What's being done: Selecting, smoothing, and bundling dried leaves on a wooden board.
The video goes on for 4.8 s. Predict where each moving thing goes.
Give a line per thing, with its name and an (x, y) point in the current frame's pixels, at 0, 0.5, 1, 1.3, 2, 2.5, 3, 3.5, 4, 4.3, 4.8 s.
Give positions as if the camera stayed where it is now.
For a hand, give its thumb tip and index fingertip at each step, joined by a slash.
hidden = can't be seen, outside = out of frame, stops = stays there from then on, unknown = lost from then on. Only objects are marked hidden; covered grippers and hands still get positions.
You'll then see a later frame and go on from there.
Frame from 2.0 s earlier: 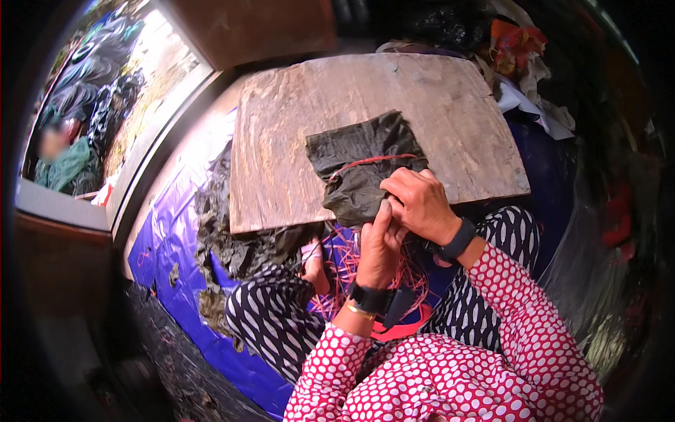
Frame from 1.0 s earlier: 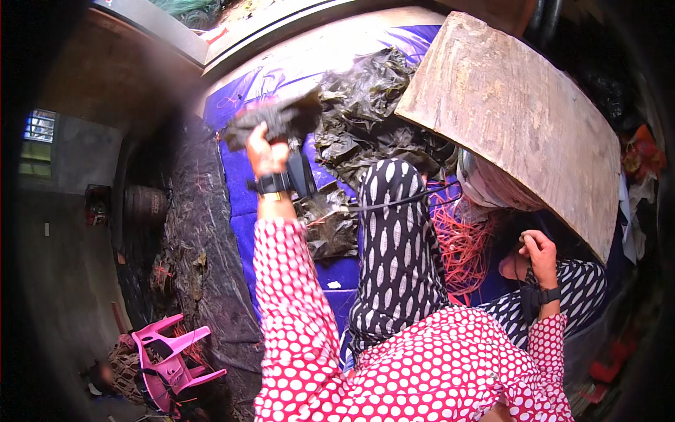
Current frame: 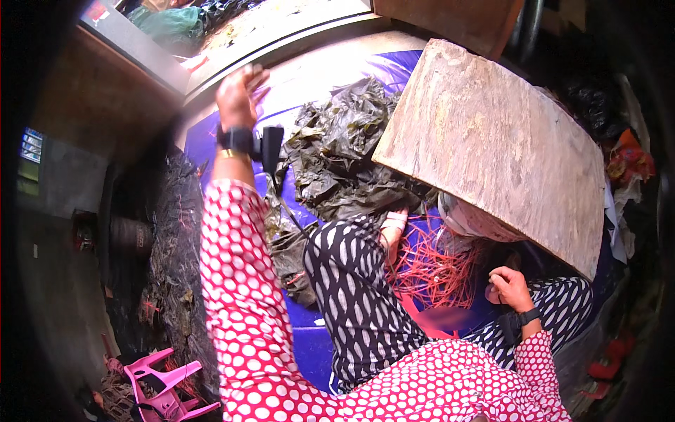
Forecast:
long dark green dried leaf: hidden (354, 127) (363, 133) (346, 116) (323, 28) (325, 68) (373, 6) (542, 165) (513, 162) (530, 170) (527, 173)
left hand: (244, 67)/(250, 65) (333, 137)/(330, 131) (368, 159)/(362, 159) (322, 70)/(321, 76) outside outside outside (506, 92)/(494, 94) (448, 123)/(439, 120) (456, 115)/(439, 108) (455, 102)/(440, 87)
right hand: (493, 276)/(490, 276) (496, 290)/(494, 289) (494, 291)/(492, 291) (492, 285)/(490, 284) (492, 279)/(491, 276) (492, 276)/(490, 274) (493, 276)/(492, 274) (499, 273)/(497, 270) (575, 239)/(583, 233) (613, 232)/(615, 222) (553, 207)/(559, 190)

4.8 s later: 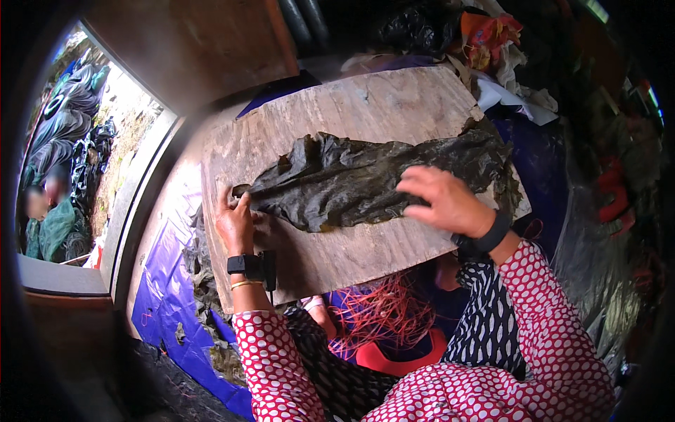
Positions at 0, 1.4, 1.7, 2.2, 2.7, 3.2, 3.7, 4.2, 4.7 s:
long dark green dried leaf: (374, 177) (366, 197) (366, 196) (367, 200) (369, 196) (374, 202) (377, 199) (371, 204) (378, 201)
left hand: (249, 193)/(231, 187) (256, 229)/(250, 232) (255, 238)/(249, 240) (293, 251)/(283, 243) (294, 244)/(286, 224) (271, 210)/(264, 206) (259, 217)/(259, 213) (245, 217)/(247, 210) (313, 246)/(299, 202)
right hand: (416, 205)/(409, 183) (348, 255)/(345, 242) (359, 251)/(360, 245) (346, 256)/(341, 250) (350, 249)/(342, 240) (338, 201)/(337, 193) (342, 205)/(331, 189) (360, 178)/(353, 163) (411, 176)/(406, 170)

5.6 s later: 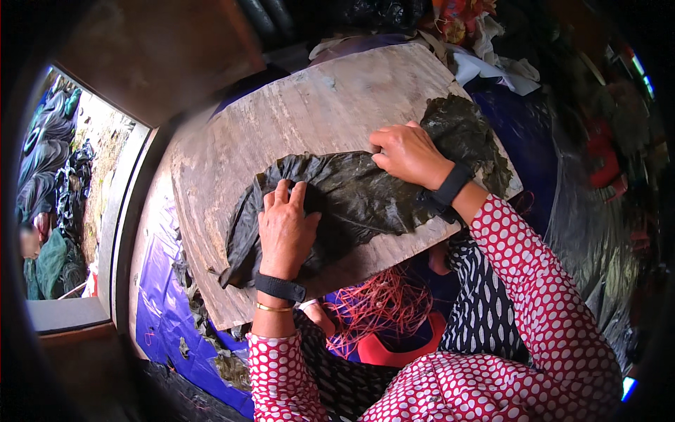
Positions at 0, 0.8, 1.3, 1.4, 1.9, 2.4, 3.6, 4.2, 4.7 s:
long dark green dried leaf: (364, 193) (362, 203) (356, 191) (356, 190) (354, 197) (364, 187) (382, 187) (360, 179) (361, 175)
left hand: (310, 217)/(301, 187) (312, 217)/(302, 186) (311, 218)/(302, 186) (311, 215)/(302, 186) (316, 169)/(318, 137) (296, 161)/(289, 139) (231, 229)/(229, 223) (208, 233)/(198, 220) (327, 235)/(327, 219)
right hand: (380, 158)/(384, 152) (377, 178)/(381, 173) (372, 142)/(373, 135) (361, 144)/(361, 135) (367, 167)/(351, 168) (392, 100)/(385, 88) (468, 97)/(471, 97) (472, 135)/(477, 127) (490, 121)/(481, 107)

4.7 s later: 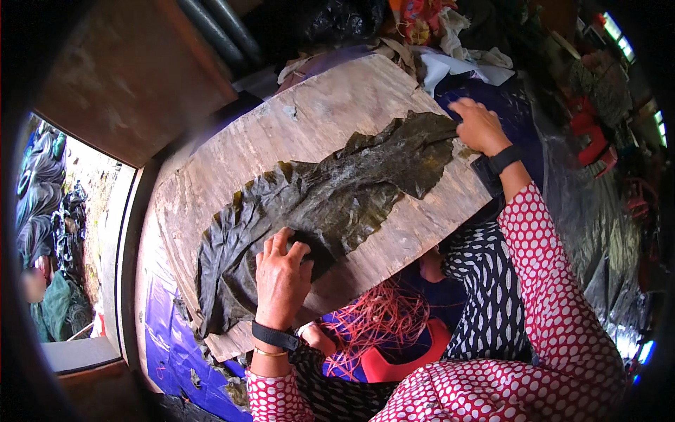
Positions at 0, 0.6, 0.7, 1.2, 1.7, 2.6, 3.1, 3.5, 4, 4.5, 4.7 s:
long dark green dried leaf: (329, 203) (318, 204) (315, 204) (309, 202) (306, 201) (306, 204) (309, 200) (328, 195) (336, 186) (325, 189) (323, 195)
left hand: (306, 265)/(304, 250) (324, 256)/(318, 227) (324, 256)/(318, 228) (325, 255)/(320, 226) (327, 254)/(321, 226) (328, 250)/(320, 222) (329, 252)/(322, 224) (327, 256)/(318, 227) stops
right hand: (462, 122)/(451, 108) (376, 135)/(383, 136) (375, 136)/(382, 135) (347, 150)/(371, 148) (341, 157)/(347, 153) (330, 163)/(336, 156) (343, 130)/(347, 126) (396, 128)/(401, 118) (393, 126)/(393, 119) (360, 122)/(361, 122) (352, 149)/(354, 140)

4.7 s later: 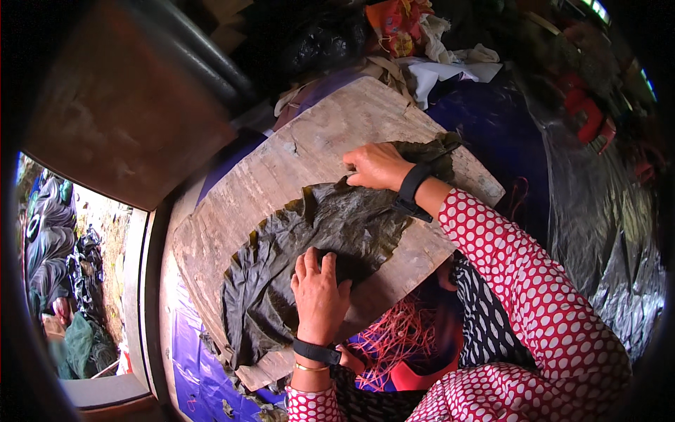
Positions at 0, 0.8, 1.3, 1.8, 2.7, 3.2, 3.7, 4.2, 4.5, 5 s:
long dark green dried leaf: (331, 227) (328, 222) (327, 219) (335, 219) (337, 216) (336, 221) (329, 220) (321, 235) stops
left hand: (343, 284)/(331, 256) (345, 284)/(333, 255) (345, 284)/(332, 256) (348, 280)/(336, 255) (357, 280)/(360, 270) (336, 281)/(331, 264) (260, 320)/(252, 310) (251, 338)/(241, 322) (239, 330)/(228, 324) (236, 328)/(218, 320)
right hand: (354, 178)/(354, 169) (342, 168)/(345, 167) (362, 125)/(361, 119) (446, 148)/(442, 134) (423, 126)/(424, 124) (432, 172)/(430, 163) (427, 203)/(427, 194) (390, 254)/(380, 244) (388, 249)/(383, 240) (387, 248)/(381, 239)

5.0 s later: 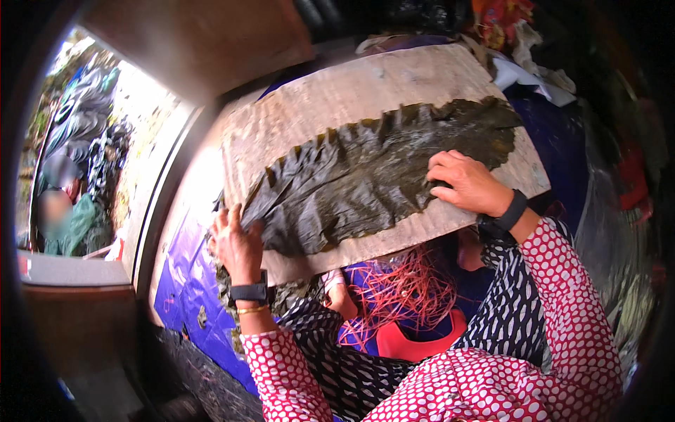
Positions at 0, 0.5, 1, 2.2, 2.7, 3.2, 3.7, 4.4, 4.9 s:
long dark green dried leaf: (371, 173) (383, 162) (383, 162) (399, 160) (402, 159) (405, 154) (406, 154) (415, 153) (414, 154)
left hand: (256, 226)/(240, 213) (270, 231)/(249, 208) (335, 195)/(330, 178) (382, 206)/(381, 189) stops
right hand: (437, 191)/(435, 180) (490, 123)/(488, 121) (515, 132)/(509, 123) (515, 109)/(515, 106) (501, 121)/(501, 120) (510, 131)/(510, 129) (510, 133)/(511, 133) (517, 111)/(516, 114) (512, 118)/(513, 115)

